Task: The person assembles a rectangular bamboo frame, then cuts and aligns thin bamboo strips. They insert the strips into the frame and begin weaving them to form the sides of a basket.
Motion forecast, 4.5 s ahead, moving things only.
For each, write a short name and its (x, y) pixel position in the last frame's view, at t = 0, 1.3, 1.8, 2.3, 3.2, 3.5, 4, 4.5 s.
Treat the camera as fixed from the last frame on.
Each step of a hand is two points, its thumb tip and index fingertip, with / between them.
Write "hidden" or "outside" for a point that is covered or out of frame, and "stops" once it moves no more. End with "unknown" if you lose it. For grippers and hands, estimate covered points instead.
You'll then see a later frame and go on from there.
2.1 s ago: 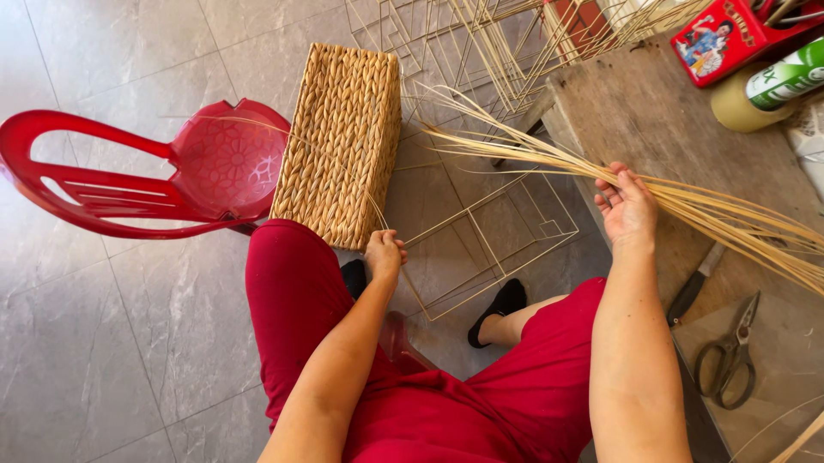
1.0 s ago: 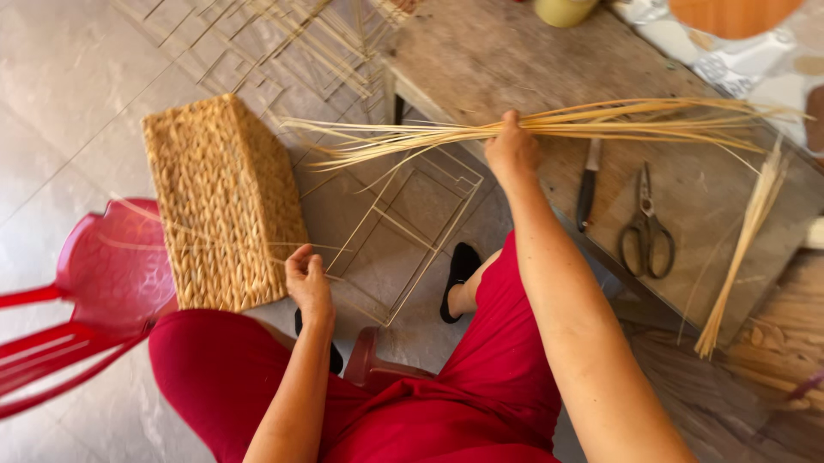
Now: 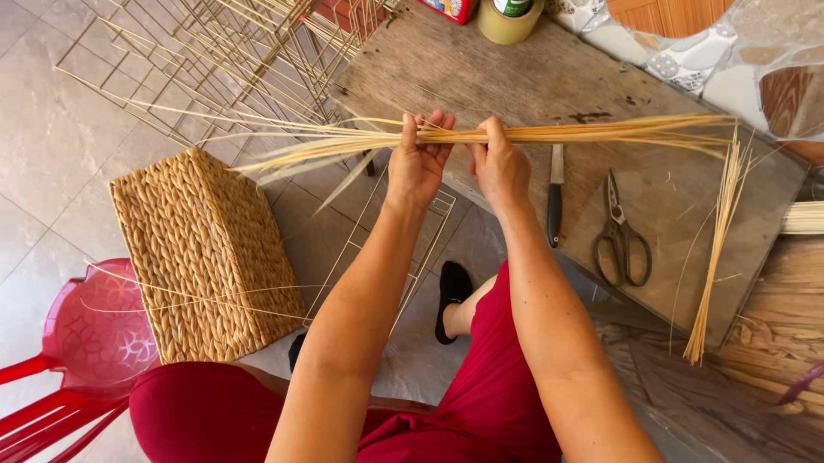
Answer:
large bundle of long bamboo strips: (496, 135) outside outside outside (360, 46) (380, 118) (392, 197) (389, 259)
left hand: (404, 120)/(425, 119) outside unknown
right hand: (471, 136)/(480, 134) (545, 81)/(570, 66) (493, 136)/(470, 141) (445, 65)/(445, 63) (516, 143)/(490, 129) (495, 268)/(452, 258) (501, 325)/(456, 310) (458, 441)/(465, 391)

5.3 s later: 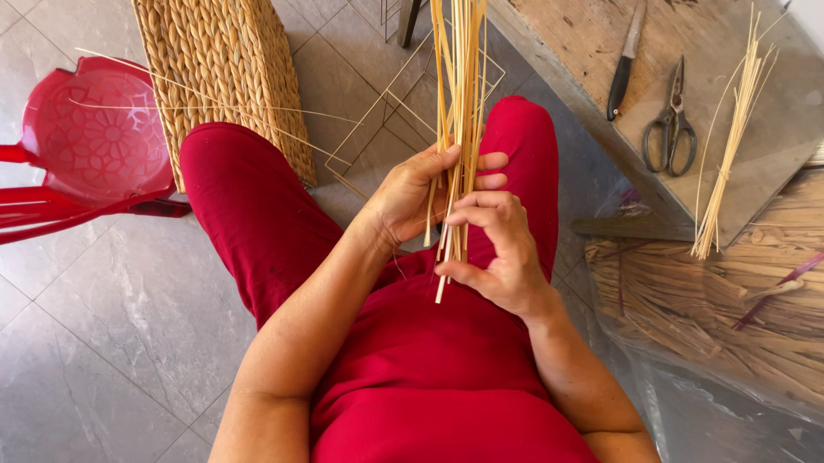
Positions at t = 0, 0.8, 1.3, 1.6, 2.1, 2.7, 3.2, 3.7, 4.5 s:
large bundle of long bamboo strips: (463, 77) (460, 89) (463, 87) (456, 89) (459, 93) (469, 98) (478, 91) (482, 93) (471, 100)
left hand: (451, 144)/(481, 133) (445, 149)/(481, 146) (462, 169)/(480, 143) (458, 169)/(471, 144) (460, 167)/(477, 145) (440, 174)/(454, 164) (442, 211)/(453, 237) (453, 256)/(468, 285) (456, 258)/(456, 277)
right hand: (436, 270)/(455, 225) (470, 257)/(477, 261) (474, 244)/(463, 229) (485, 218)/(484, 221) (462, 280)/(463, 284) (466, 227)/(454, 236) (474, 205)/(455, 207) (463, 201)/(461, 199) (450, 206)/(441, 208)

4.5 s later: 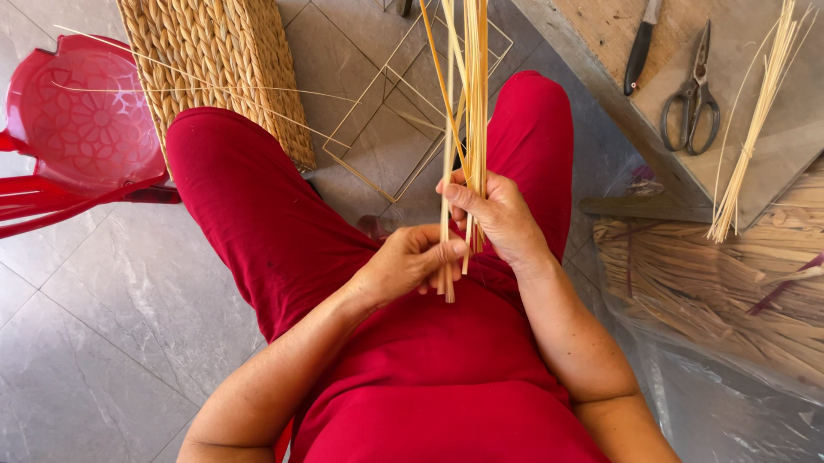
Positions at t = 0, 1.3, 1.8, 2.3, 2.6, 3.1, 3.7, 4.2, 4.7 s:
large bundle of long bamboo strips: (474, 71) (475, 75) (464, 49) outside outside outside outside outside outside
left hand: (458, 243)/(459, 261) (463, 223)/(454, 224) (434, 80)/(453, 73) outside outside outside outside outside outside
right hand: (451, 187)/(443, 190) (456, 206)/(442, 197) (444, 209)/(436, 211) outside outside outside outside/(516, 2) (458, 170)/(444, 171) (473, 233)/(496, 175)

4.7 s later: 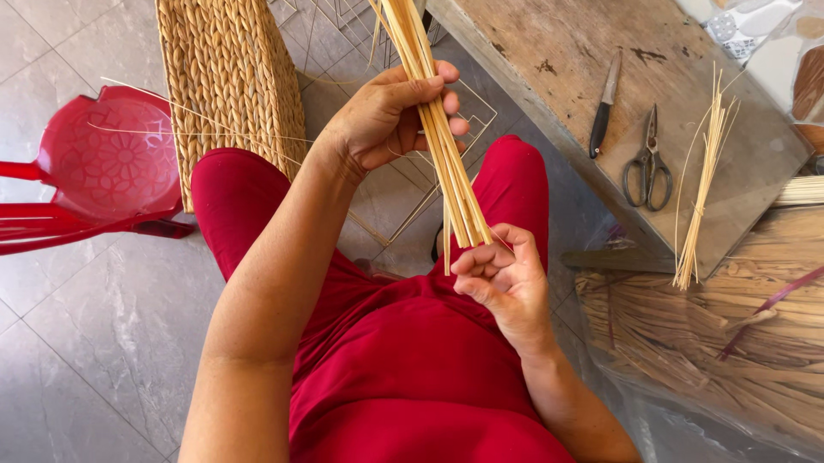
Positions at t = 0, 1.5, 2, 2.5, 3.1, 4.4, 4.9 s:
large bundle of long bamboo strips: (416, 54) (418, 76) (418, 84) (420, 85) stops
left hand: (435, 76)/(452, 75) (448, 111)/(457, 113) (440, 102)/(454, 105) (443, 104)/(454, 107) stops
right hand: (466, 279)/(488, 230) (461, 219)/(470, 216) (475, 251)/(481, 249) (475, 240)/(476, 235) (467, 251)/(479, 242) (477, 253)/(482, 244) (468, 258)/(474, 246)

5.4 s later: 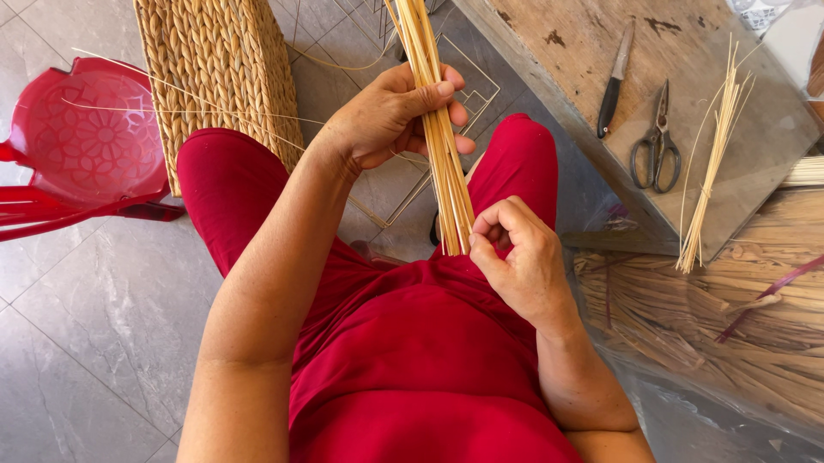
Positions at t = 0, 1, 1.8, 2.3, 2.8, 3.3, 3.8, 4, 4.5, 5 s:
large bundle of long bamboo strips: (424, 58) (417, 59) (420, 62) (425, 66) (428, 72) (436, 71) (426, 73) stops
left hand: (446, 78)/(459, 84) (439, 72)/(453, 78) (446, 85)/(454, 94) (447, 89)/(460, 95) (454, 107)/(461, 123) (460, 106)/(467, 122) (447, 92)/(461, 100) (445, 92)/(461, 102) (445, 93)/(462, 102) (438, 95)/(459, 95)
right hand: (474, 236)/(480, 233) (456, 259)/(476, 222) (467, 228)/(475, 223) (472, 262)/(483, 261) (453, 178)/(458, 162) (464, 166)/(470, 166) (494, 255)/(498, 255) (493, 262)/(499, 263) (464, 295)/(489, 249) (474, 279)/(479, 254)

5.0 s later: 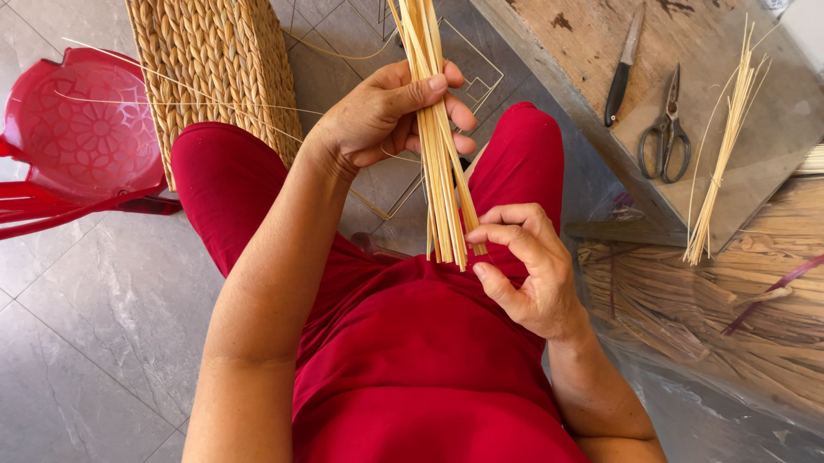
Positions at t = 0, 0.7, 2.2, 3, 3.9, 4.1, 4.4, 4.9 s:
large bundle of long bamboo strips: (425, 58) (427, 60) (422, 63) (428, 66) (421, 39) (415, 38) (423, 38) (420, 51)
left hand: (437, 76)/(458, 78) (441, 75)/(458, 80) (430, 77)/(452, 81) (439, 84)/(458, 88) (443, 82)/(452, 97) (441, 93)/(447, 109) (453, 110)/(468, 110) (437, 81)/(450, 80)
right hand: (475, 264)/(479, 238) (472, 250)/(479, 246) (477, 251)/(489, 231) (478, 250)/(478, 203) (448, 267)/(467, 221) (475, 259)/(484, 191) (453, 198)/(423, 216) (461, 196)/(434, 192)

